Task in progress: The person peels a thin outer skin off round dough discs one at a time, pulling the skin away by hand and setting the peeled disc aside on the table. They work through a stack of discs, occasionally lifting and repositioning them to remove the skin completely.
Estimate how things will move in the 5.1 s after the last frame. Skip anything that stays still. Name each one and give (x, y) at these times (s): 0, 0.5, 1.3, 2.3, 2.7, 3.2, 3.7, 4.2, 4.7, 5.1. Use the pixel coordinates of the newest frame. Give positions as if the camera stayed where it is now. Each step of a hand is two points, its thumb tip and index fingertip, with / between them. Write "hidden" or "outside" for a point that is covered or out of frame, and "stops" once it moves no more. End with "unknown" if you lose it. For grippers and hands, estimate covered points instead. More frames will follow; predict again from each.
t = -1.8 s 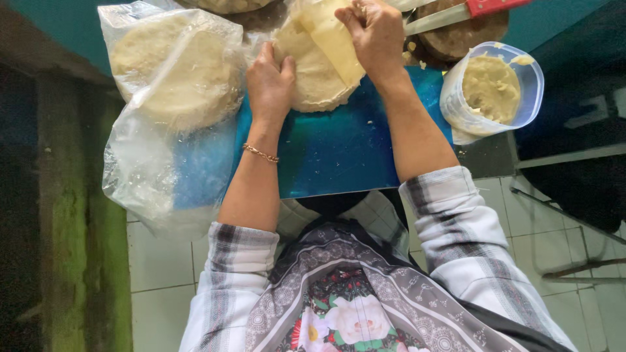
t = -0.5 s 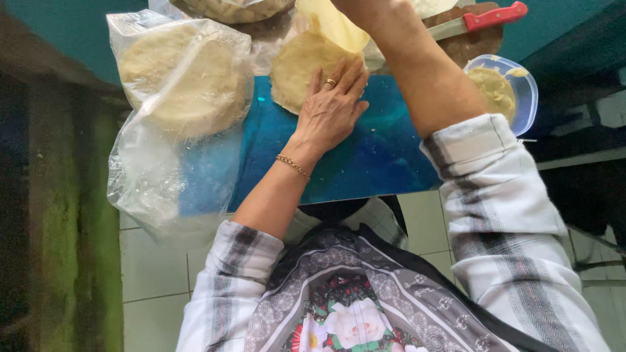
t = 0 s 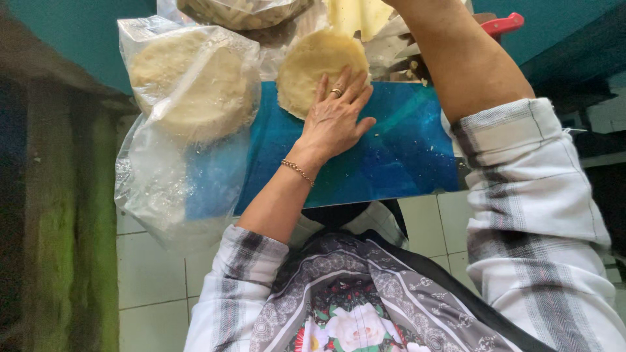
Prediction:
thin round dough wrapper: hidden (392, 35) (401, 56) (403, 32) (443, 21) (405, 212) (410, 198) (377, 159) (410, 157) (401, 151)
left hand: (371, 122)/(368, 89) (347, 46)/(318, 15) (379, 70)/(378, 70) (354, 47)/(350, 50) (319, 62)/(321, 58) (378, 177)/(396, 185) (378, 190)/(379, 182) (330, 202)/(347, 191) (369, 185)/(370, 169) (385, 187)/(378, 175)

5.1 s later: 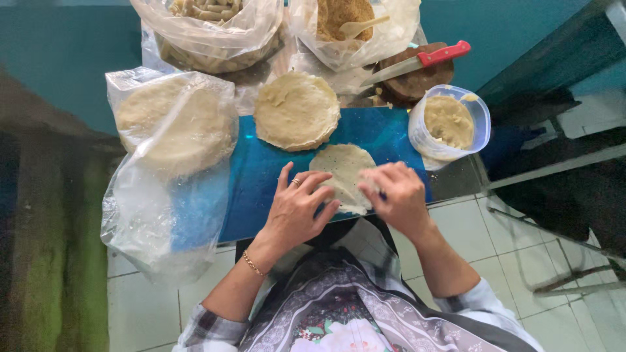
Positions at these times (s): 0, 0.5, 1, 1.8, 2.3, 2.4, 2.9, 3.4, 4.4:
thin round dough wrapper: hidden hidden (284, 120) (284, 120) (284, 120) (284, 120) (288, 115) (290, 109) (327, 60)
small torn dough scrap: hidden hidden (271, 90) (247, 63) (242, 91) stops
left hand: (334, 203)/(329, 195) (329, 199)/(322, 199) (275, 140)/(275, 136) (278, 135)/(277, 131) (284, 140)/(282, 139) (283, 137)/(281, 137) (284, 139)/(282, 138) (288, 121)/(284, 111) (284, 92)/(280, 80)
right hand: (356, 190)/(362, 176) (368, 151)/(375, 148) (275, 100)/(274, 89) (256, 61)/(251, 59) (320, 131)/(316, 126) (317, 127)/(315, 124) (317, 127)/(316, 124) (298, 120)/(300, 112) (328, 32)/(324, 34)

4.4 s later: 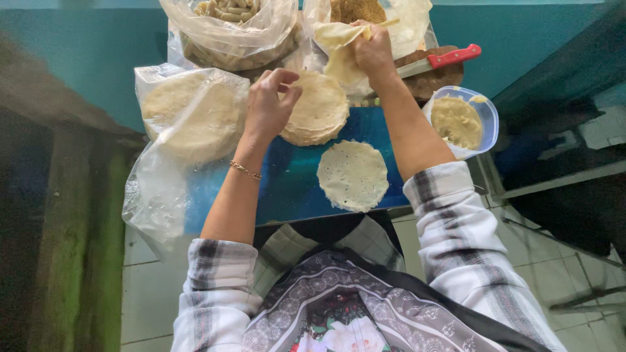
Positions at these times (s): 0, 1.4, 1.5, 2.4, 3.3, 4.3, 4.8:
thin round dough wrapper: (341, 51) (360, 176) (359, 174) (350, 172) stops
thin round dough wrapper: (315, 107) (315, 107) (315, 107) (315, 107) (306, 94) (306, 103) (308, 99)
thin bunch of dough wrappers: hidden hidden hidden hidden (314, 121) (308, 112) (307, 108)
left hand: (298, 85)/(294, 73) (337, 163)/(331, 137) (338, 166)/(333, 138) (303, 155)/(306, 138) (305, 106)/(305, 91) (294, 104)/(282, 100) (300, 94)/(303, 93)
right hand: (344, 27)/(339, 29) (362, 154)/(369, 150) (364, 155)/(369, 151) (311, 131)/(313, 124) (309, 101)/(310, 91) (306, 93)/(305, 87) (306, 87)/(315, 79)

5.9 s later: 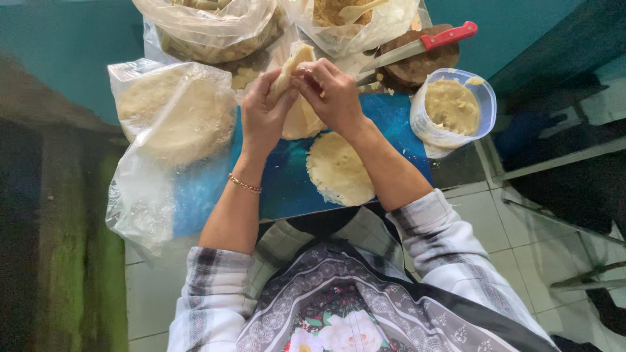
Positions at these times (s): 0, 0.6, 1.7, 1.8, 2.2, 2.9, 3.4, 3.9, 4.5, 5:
thin round dough wrapper: (297, 78) (300, 89) (304, 107) (304, 106) (317, 98) (358, 54) (364, 60) (352, 169) stops
thin bunch of dough wrappers: (291, 84) (295, 95) (299, 111) (299, 110) (294, 103) (284, 83) (298, 97) (294, 100) stops
left hand: (295, 91)/(287, 70) (291, 89)/(286, 74) (296, 91)/(291, 74) (291, 86)/(292, 72) (280, 83)/(283, 76) (253, 73)/(252, 64) (278, 77)/(264, 57) (343, 165)/(342, 155) (331, 153)/(331, 136) (343, 183)/(346, 167)
right hand: (296, 80)/(301, 69) (293, 74)/(310, 64) (297, 87)/(311, 73) (297, 84)/(312, 71) (309, 66)/(322, 59) (389, 20)/(393, 41) (372, 36)/(366, 45) (360, 166)/(362, 150) (369, 143)/(372, 141) (368, 147)/(373, 138)

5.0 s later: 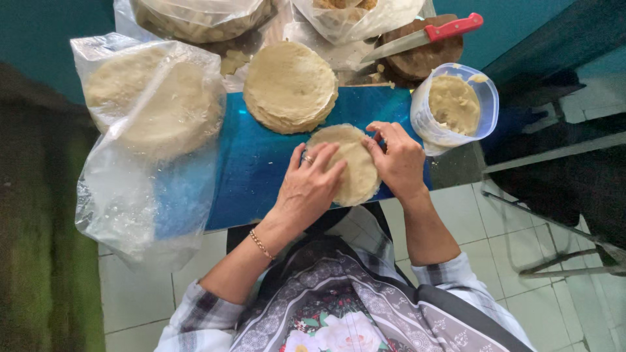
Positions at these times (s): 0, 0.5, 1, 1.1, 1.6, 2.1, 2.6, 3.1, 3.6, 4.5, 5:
thin round dough wrapper: (291, 84) (291, 84) (291, 84) (291, 84) (292, 75) (297, 70) (297, 73) (303, 78) (302, 81) (301, 78) (300, 77)
thin bunch of dough wrappers: (291, 88) (291, 88) (291, 88) (291, 88) (284, 82) (289, 74) (290, 77) stops
left hand: (338, 180)/(341, 163) (346, 207)/(350, 197) (280, 145)/(285, 137) (267, 133)/(273, 127) (255, 68)/(262, 65) (279, 60)/(285, 61) (281, 70)/(286, 67) (290, 76)/(288, 80) (303, 82)/(294, 79) (299, 81)/(292, 81) (295, 80)/(292, 79)
right hand: (364, 140)/(370, 131) (394, 164)/(388, 162) (288, 115)/(289, 103) (283, 108)/(286, 102) (288, 108)/(292, 104) (313, 75)/(310, 71) (297, 88)/(302, 76) (304, 81)/(305, 77) (305, 74)/(306, 74) (306, 78)/(305, 81) (304, 86)/(311, 80)

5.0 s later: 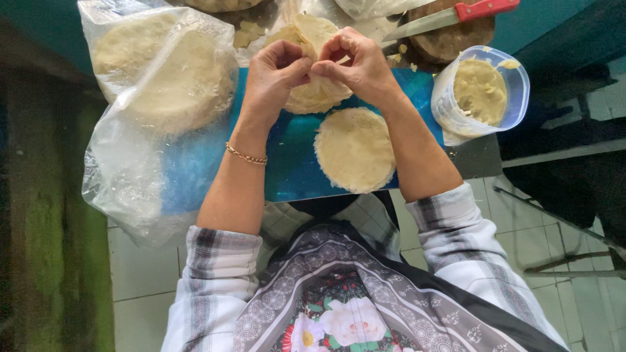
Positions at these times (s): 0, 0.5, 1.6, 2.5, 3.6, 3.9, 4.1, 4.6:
thin round dough wrapper: (313, 55) (312, 56) (313, 63) (317, 54) (383, 39) (376, 128) (364, 135) (354, 134)
thin bunch of dough wrappers: (305, 57) (305, 59) (303, 67) (293, 59) (301, 44) (292, 45) stops
left hand: (308, 58)/(305, 57) (321, 66)/(306, 54) (307, 52)/(297, 42) (281, 52)/(284, 40) (293, 49)/(282, 9) (349, 126)/(353, 117) (341, 123)/(337, 109) (329, 125)/(328, 98)
right hand: (318, 65)/(325, 60) (318, 59)/(319, 60) (316, 54)/(326, 42) (328, 25)/(329, 30) (400, 8)/(390, 22) (411, 102)/(396, 106) (386, 118)/(388, 117) (376, 120)/(385, 111)

